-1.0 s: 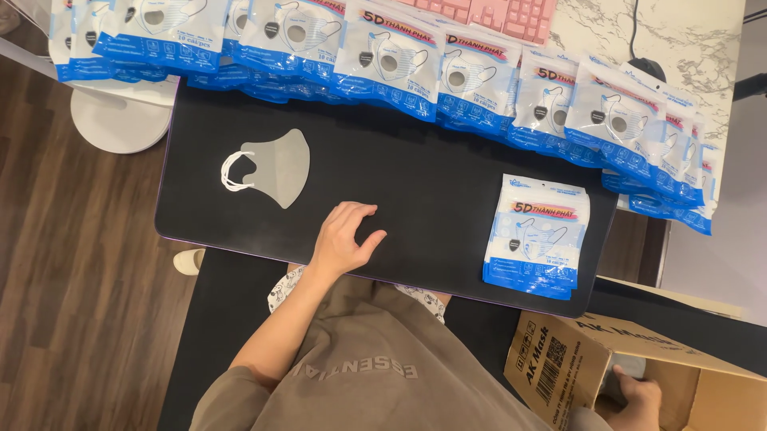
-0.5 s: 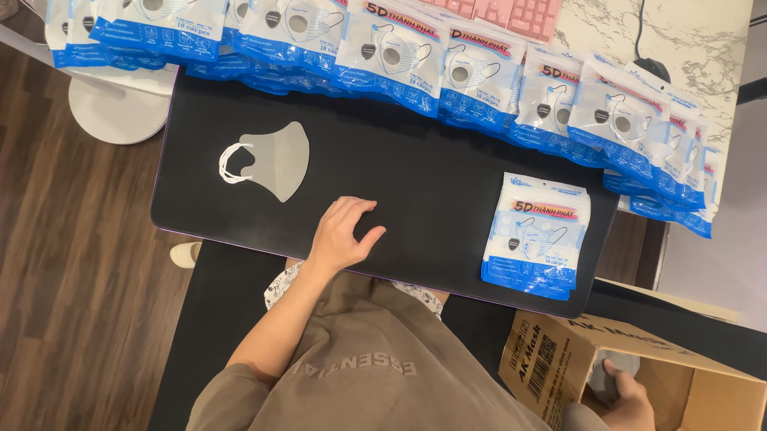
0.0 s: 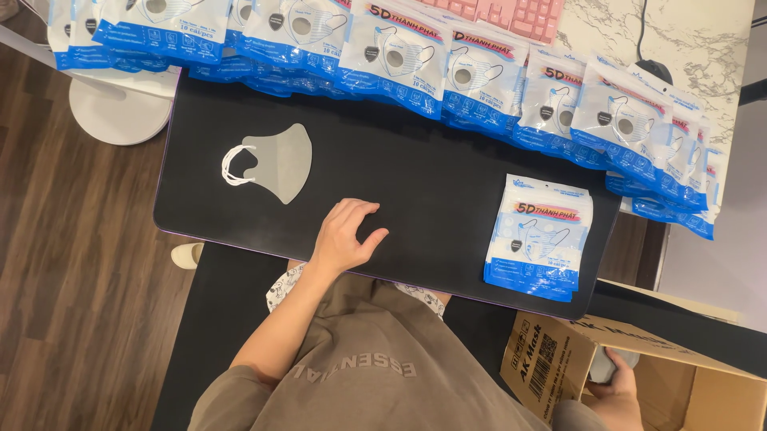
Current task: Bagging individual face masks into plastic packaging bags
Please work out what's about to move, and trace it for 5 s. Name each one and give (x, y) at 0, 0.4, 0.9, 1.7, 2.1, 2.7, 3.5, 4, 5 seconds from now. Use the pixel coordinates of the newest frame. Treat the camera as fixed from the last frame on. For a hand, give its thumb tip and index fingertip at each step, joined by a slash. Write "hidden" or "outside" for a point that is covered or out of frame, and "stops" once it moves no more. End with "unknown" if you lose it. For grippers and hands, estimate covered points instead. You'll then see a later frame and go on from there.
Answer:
stack of grey face masks: (609, 366) (617, 374) (712, 404) (380, 193) (376, 193) (377, 193) (376, 186) (374, 187) (250, 159)
left hand: (386, 228)/(377, 209) (386, 227)/(378, 209) (384, 226)/(379, 206) (411, 236)/(377, 160) (410, 221)/(383, 164) (409, 197)/(404, 171) (409, 189)/(411, 173) (406, 189)/(405, 178) (254, 169)/(254, 147)
right hand: (606, 348)/(605, 359) (609, 358)/(608, 360) (675, 369)/(696, 366) (366, 217)/(410, 189) (369, 219)/(407, 193) (379, 215)/(415, 192) (367, 218)/(407, 188) (368, 222)/(405, 196) (267, 172)/(305, 161)

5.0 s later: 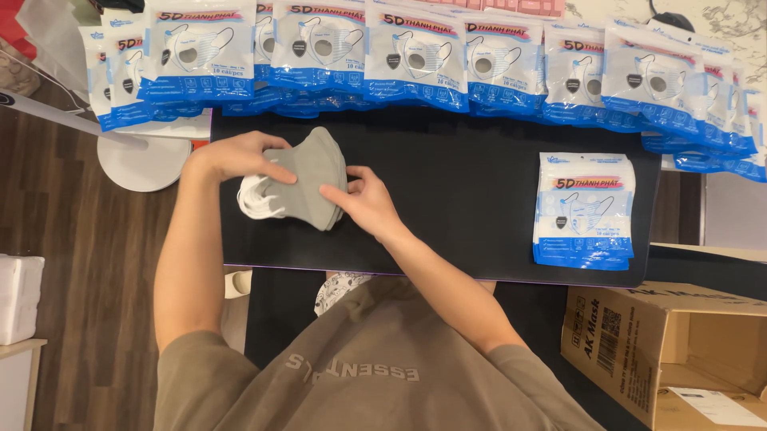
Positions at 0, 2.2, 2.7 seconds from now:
left hand: (306, 190)/(298, 169) (425, 243)/(422, 224) (408, 246)/(406, 233)
right hand: (321, 191)/(348, 174) outside (489, 192)/(480, 182)

